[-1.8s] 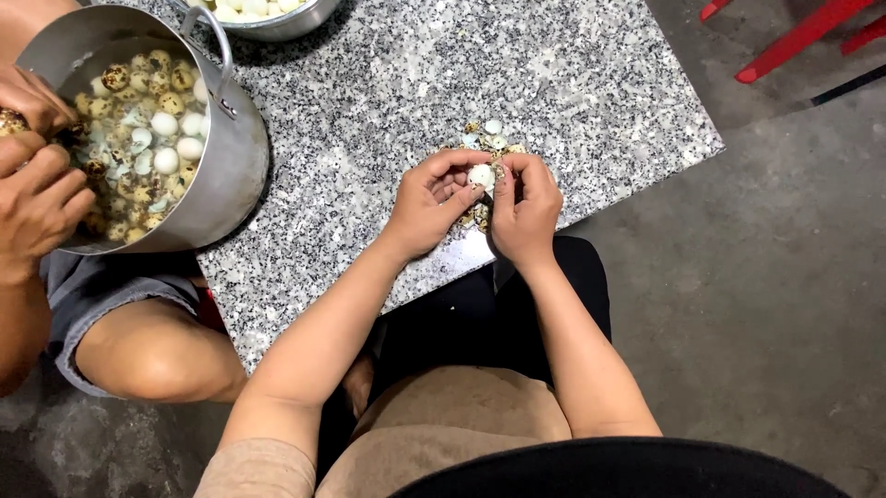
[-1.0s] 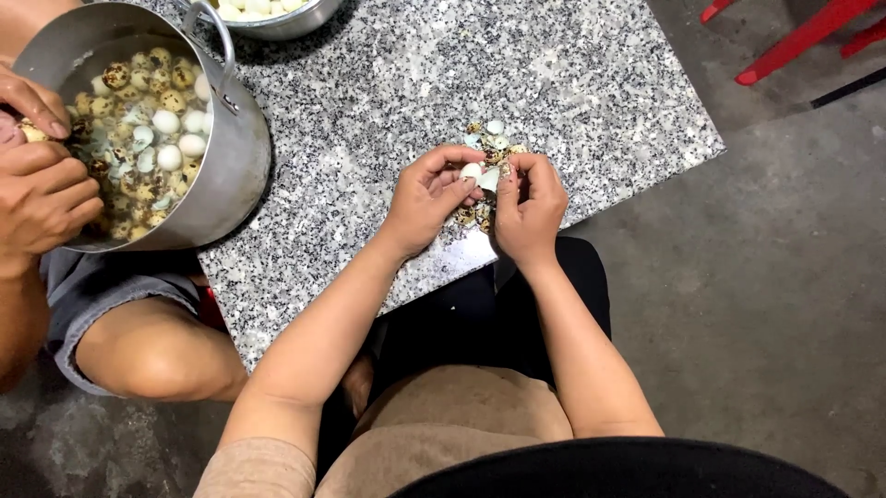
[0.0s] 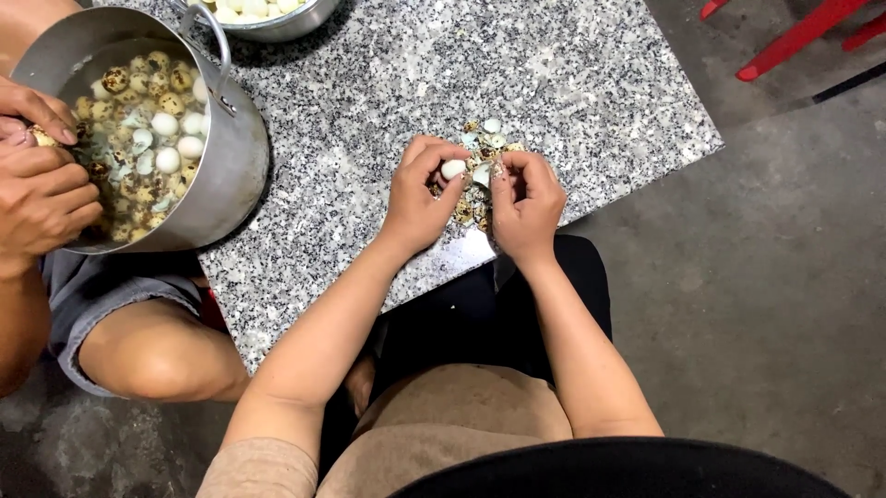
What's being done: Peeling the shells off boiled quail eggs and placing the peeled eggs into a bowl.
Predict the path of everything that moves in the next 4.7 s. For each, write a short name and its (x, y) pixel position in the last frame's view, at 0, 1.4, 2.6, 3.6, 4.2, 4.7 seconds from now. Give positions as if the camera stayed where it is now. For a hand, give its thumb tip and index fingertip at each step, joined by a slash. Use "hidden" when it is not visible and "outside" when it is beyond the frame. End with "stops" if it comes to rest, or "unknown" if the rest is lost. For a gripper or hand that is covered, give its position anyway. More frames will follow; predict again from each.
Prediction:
quail egg: hidden hidden hidden (399, 157) (416, 163) (459, 162)
left hand: (460, 173)/(468, 157) (178, 110)/(185, 79) (142, 39)/(112, 77) (410, 168)/(400, 140) (428, 172)/(415, 162) (461, 174)/(464, 149)

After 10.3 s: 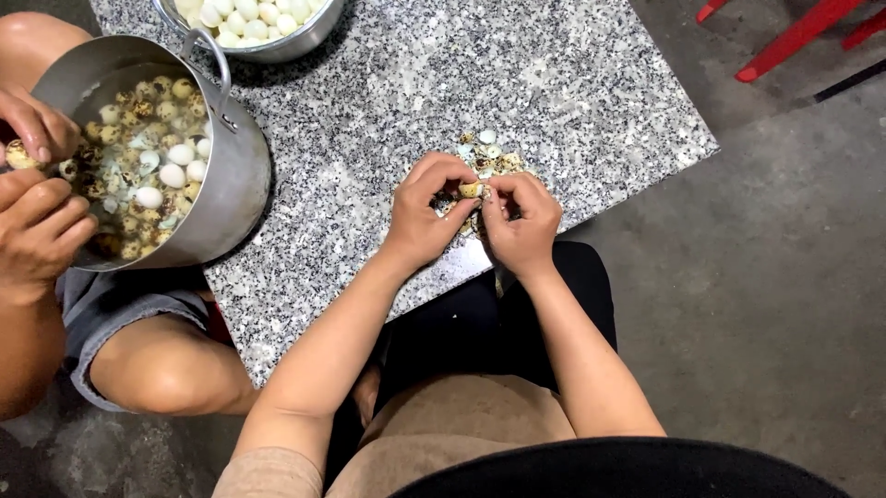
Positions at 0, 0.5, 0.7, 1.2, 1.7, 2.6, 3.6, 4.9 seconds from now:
right hand: (493, 187)/(486, 186) (489, 185)/(488, 184) (493, 187)/(486, 185) (489, 186)/(485, 186) (491, 183)/(486, 181) (498, 181)/(490, 184) (499, 181)/(490, 179) (518, 175)/(508, 174)

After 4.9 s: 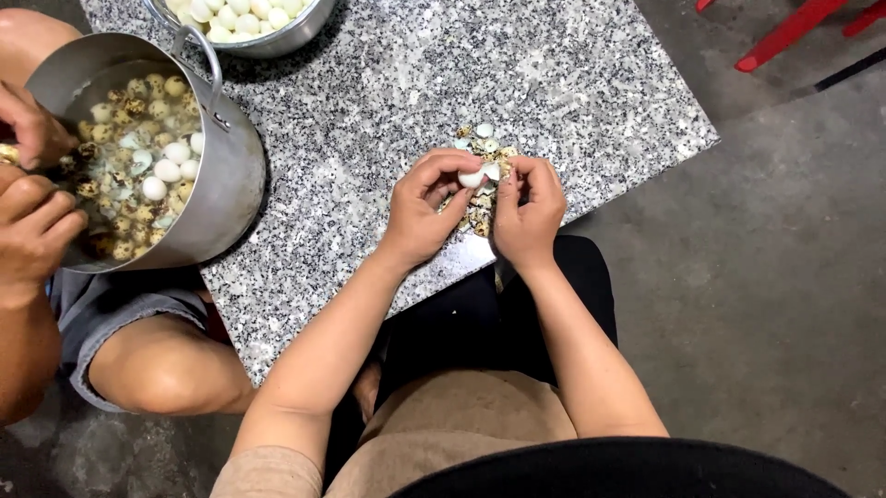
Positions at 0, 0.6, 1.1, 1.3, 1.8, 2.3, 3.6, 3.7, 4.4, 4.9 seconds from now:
quail egg: (471, 177) (441, 165) hidden hidden hidden hidden hidden hidden hidden hidden
quail egg: hidden hidden hidden hidden hidden (229, 131) (447, 173) (461, 183) (473, 179) (469, 182)
left hand: (473, 189)/(478, 165) (449, 170)/(443, 149) (114, 112)/(126, 108) (168, 106)/(177, 94) (197, 94)/(180, 91) (245, 146)/(233, 107) (452, 186)/(438, 166) (471, 200)/(459, 174) (476, 190)/(469, 165) (473, 193)/(472, 162)
right hand: (515, 169)/(505, 168) (516, 167)/(512, 183) (505, 172)/(503, 183) (504, 175)/(503, 183) (504, 178)/(502, 187) (500, 176)/(496, 184) (491, 178)/(484, 182) (485, 180)/(476, 177) (493, 180)/(484, 172) (492, 183)/(486, 178)

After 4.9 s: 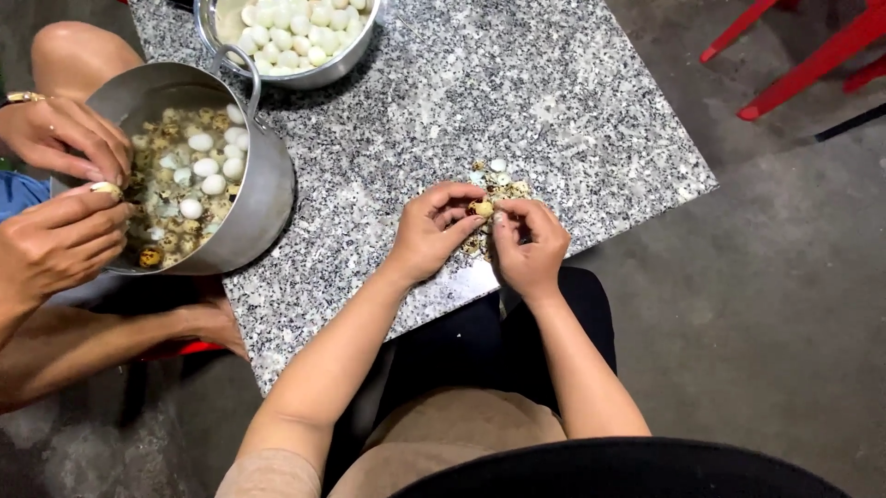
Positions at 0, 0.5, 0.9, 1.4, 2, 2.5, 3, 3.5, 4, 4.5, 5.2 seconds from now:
left hand: (485, 219)/(485, 191) (486, 223)/(488, 201) (489, 221)/(488, 196) (494, 223)/(494, 200) (485, 218)/(495, 199) (484, 219)/(495, 201) (483, 218)/(497, 200) (478, 214)/(483, 198) (484, 220)/(490, 206) (481, 217)/(490, 208) (488, 221)/(492, 197)

